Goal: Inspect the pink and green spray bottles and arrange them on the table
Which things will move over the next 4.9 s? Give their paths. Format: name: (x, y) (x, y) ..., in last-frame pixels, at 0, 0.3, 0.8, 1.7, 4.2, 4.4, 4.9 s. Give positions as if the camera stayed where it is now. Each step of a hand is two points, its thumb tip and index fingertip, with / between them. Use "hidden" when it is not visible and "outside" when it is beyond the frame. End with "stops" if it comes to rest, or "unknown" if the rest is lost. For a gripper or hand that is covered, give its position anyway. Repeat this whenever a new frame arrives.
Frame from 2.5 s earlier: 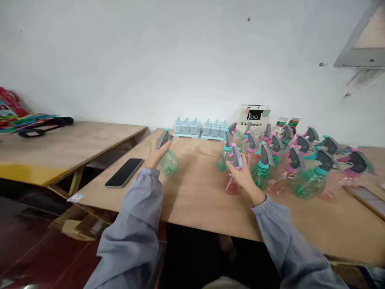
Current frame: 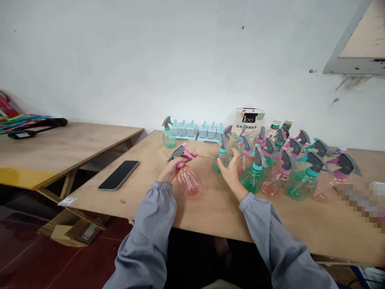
pink spray bottle: (188, 176) (192, 179) (193, 184) (189, 185) (154, 145) stops
green spray bottle: (221, 158) (218, 162) (217, 167) (217, 168) (212, 170) (207, 171) (200, 184)
right hand: (219, 160)/(230, 149) (211, 166)/(223, 153) (211, 173)/(222, 158) (211, 173)/(222, 158) (204, 178)/(217, 162) (198, 182)/(212, 164) (222, 161)/(223, 157)

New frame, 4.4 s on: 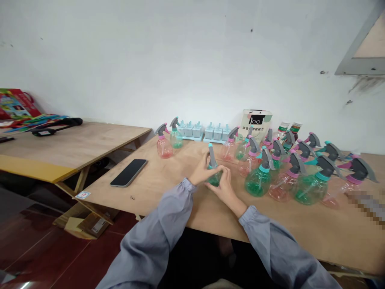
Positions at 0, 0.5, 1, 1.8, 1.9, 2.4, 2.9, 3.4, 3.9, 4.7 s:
green spray bottle: (214, 171) (206, 184) (205, 188) (203, 188) (203, 189) (201, 188) (157, 171) (151, 158) (153, 155) (153, 155)
pink spray bottle: (230, 147) (230, 147) (230, 147) (227, 146) (227, 146) (227, 146) (224, 152) (219, 164) (220, 167) (218, 175)
left hand: (221, 169)/(214, 152) (199, 162)/(203, 157) (202, 166)/(206, 163) (203, 168)/(207, 166) (203, 168)/(208, 165) (203, 167)/(207, 166) (160, 152)/(160, 147) (154, 143)/(153, 139) (154, 140)/(140, 133) (224, 161)/(218, 152)
right hand: (204, 182)/(218, 165) (229, 162)/(230, 158) (226, 163)/(229, 161) (220, 153)/(233, 146) (220, 153)/(235, 147) (223, 153)/(235, 148) (219, 160)/(231, 152) (216, 174)/(228, 163) (216, 179)/(229, 166) (211, 188)/(221, 169)

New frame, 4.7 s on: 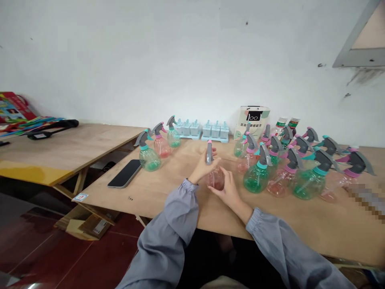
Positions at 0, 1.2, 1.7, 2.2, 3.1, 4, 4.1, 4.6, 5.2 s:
pink spray bottle: (214, 173) (203, 184) (205, 183) (206, 182) hidden (132, 171) stops
dark green spray bottle: (257, 174) (257, 172) (245, 173) (236, 175) (235, 174) (235, 174) (233, 175) (220, 180) (213, 180)
left hand: (221, 159)/(215, 149) (202, 166)/(207, 161) unknown
right hand: (209, 186)/(218, 167) (251, 173)/(271, 163) (242, 176)/(257, 165) (235, 177)/(250, 164) (234, 177)/(248, 164) (234, 176)/(248, 163) (233, 177)/(246, 164) (234, 177)/(240, 163) (234, 161)/(244, 152)

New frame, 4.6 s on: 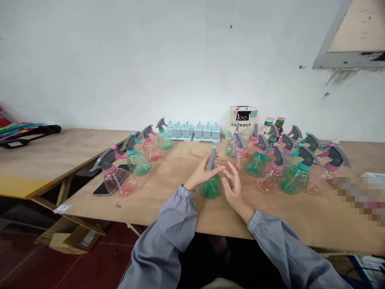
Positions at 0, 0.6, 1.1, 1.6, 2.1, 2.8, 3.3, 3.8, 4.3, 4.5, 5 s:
dark green spray bottle: (211, 181) (203, 182) (202, 185) (201, 186) (202, 185) (201, 181) (184, 168) (177, 150) (178, 140) (178, 136) (176, 136)
pink spray bottle: (238, 155) (231, 156) (224, 169) (225, 169) (226, 169) (226, 169) (226, 169) (226, 169) (226, 168) (225, 167) (222, 169)
left hand: (224, 167)/(218, 153) (196, 163)/(201, 153) (195, 165)/(200, 157) (196, 164)/(201, 159) (196, 164)/(199, 161) (199, 162)/(202, 157) (192, 157)/(187, 152) (183, 156)/(171, 148) unknown
right hand: (224, 177)/(229, 162) (225, 160)/(235, 152) (219, 170)/(227, 160) (220, 169)/(229, 159) (220, 169)/(229, 159) (220, 169)/(229, 159) (220, 169)/(229, 160) (220, 169)/(229, 160) (220, 170)/(229, 162) (220, 170)/(228, 162) (216, 173)/(225, 163)

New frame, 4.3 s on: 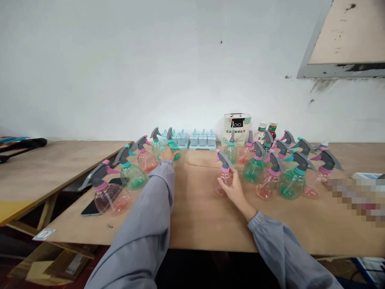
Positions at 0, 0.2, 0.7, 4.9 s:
pink spray bottle: (224, 178) (224, 177) (220, 179) (159, 177)
pale green spray bottle: (231, 151) (231, 151) (231, 151) (229, 183)
right hand: (219, 179)/(227, 169) (218, 179)/(226, 170) (214, 182)/(222, 171) (229, 176)/(231, 168)

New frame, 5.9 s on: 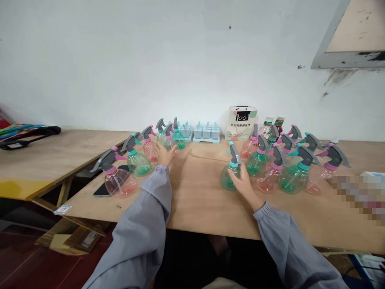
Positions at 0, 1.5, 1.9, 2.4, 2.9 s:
pale green spray bottle: (231, 173) (208, 186) (207, 189) stops
pink spray bottle: (269, 176) (272, 174) (243, 172) (232, 169) (231, 169)
left hand: (176, 145)/(163, 140) (207, 164)/(211, 157) (203, 165)/(208, 160) stops
right hand: (229, 169)/(232, 164) (263, 171)/(289, 166) (236, 174)/(250, 163) (226, 170)/(237, 159) (227, 171)/(237, 160)

